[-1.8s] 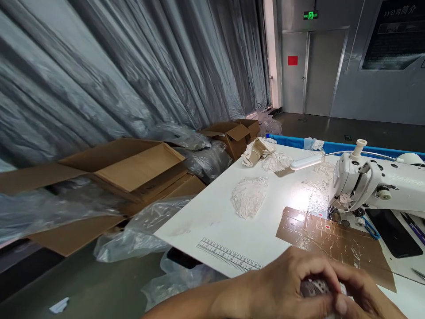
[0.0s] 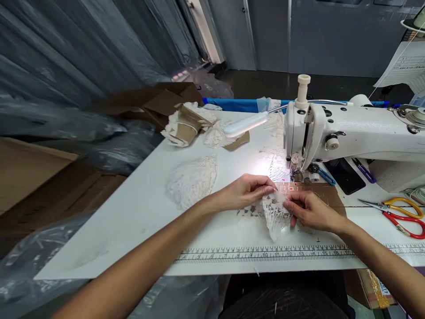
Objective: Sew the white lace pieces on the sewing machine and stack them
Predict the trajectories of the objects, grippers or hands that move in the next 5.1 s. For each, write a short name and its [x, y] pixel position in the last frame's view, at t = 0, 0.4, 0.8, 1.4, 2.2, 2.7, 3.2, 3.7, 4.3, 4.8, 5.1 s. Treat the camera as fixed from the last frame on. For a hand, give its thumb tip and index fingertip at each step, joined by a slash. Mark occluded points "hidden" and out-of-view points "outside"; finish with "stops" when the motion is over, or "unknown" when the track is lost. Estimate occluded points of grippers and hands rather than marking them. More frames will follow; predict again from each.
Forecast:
white lace piece: [274, 211] [273, 199] [278, 193] [280, 196] [280, 194] [278, 194] [276, 198] [279, 195] stops
left hand: [276, 188]/[272, 197] [288, 177]/[278, 175] [282, 200]/[279, 204] [281, 199]/[283, 200] [280, 191]/[283, 193] [282, 198]/[282, 203] [285, 207]/[284, 201] [284, 200]/[286, 190] [285, 200]/[287, 191] [286, 199]/[288, 189] [286, 193]/[286, 186]
right hand: [281, 202]/[287, 212] [290, 211]/[299, 221] [298, 192]/[289, 188] [298, 195]/[287, 188] [298, 209]/[284, 208] [299, 207]/[286, 208] [298, 208]/[285, 202] [299, 207]/[286, 203] [298, 207]/[285, 203] [297, 207]/[286, 201] [299, 203]/[285, 196]

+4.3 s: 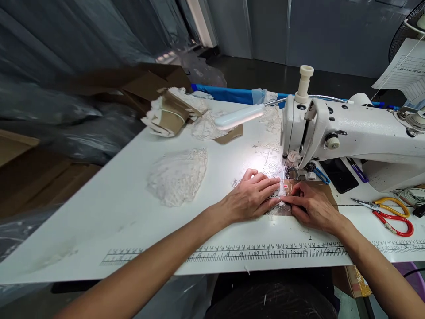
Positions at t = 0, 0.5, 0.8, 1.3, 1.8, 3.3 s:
left hand: [278, 198]/[280, 189] [280, 197]/[282, 187] [279, 191]/[280, 183] [278, 187]/[281, 180] [277, 186]/[281, 179] [279, 190]/[282, 188]
right hand: [292, 205]/[278, 201] [291, 205]/[279, 198] [292, 201]/[279, 193] [292, 200]/[279, 191] [292, 198]/[279, 190] [291, 197]/[282, 188]

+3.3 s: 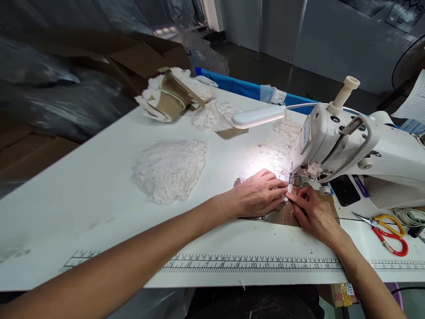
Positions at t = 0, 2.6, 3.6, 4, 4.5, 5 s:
white lace piece: [278, 191] [280, 184] [283, 182] stops
left hand: [285, 198]/[286, 195] [284, 192]/[277, 193] [288, 186]/[287, 188] [292, 187]/[288, 190] [289, 187]/[286, 191] [289, 188]/[285, 192]

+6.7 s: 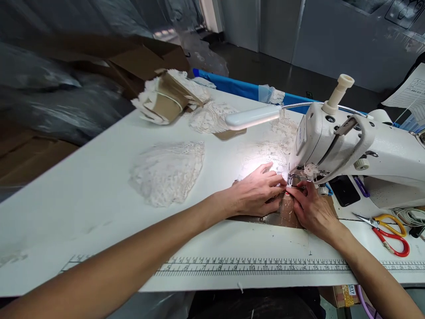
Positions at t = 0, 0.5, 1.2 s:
left hand: [282, 196]/[278, 197] [283, 195]/[282, 190] [283, 194]/[285, 187]
right hand: [296, 201]/[285, 188] [296, 199]/[288, 187] [304, 189]/[305, 192]

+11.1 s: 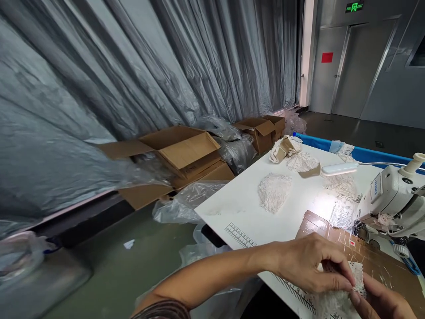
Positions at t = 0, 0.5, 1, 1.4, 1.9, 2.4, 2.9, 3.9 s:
white lace piece: [339, 291] [335, 244] [335, 243] [342, 245] [327, 236] [335, 238] stops
left hand: [351, 293]/[353, 294] [342, 213]/[345, 210] [352, 209]/[354, 210] [347, 251]/[349, 235] [352, 248]/[353, 250] [354, 246]/[352, 250] [352, 247]/[351, 254] [355, 252]/[358, 253]

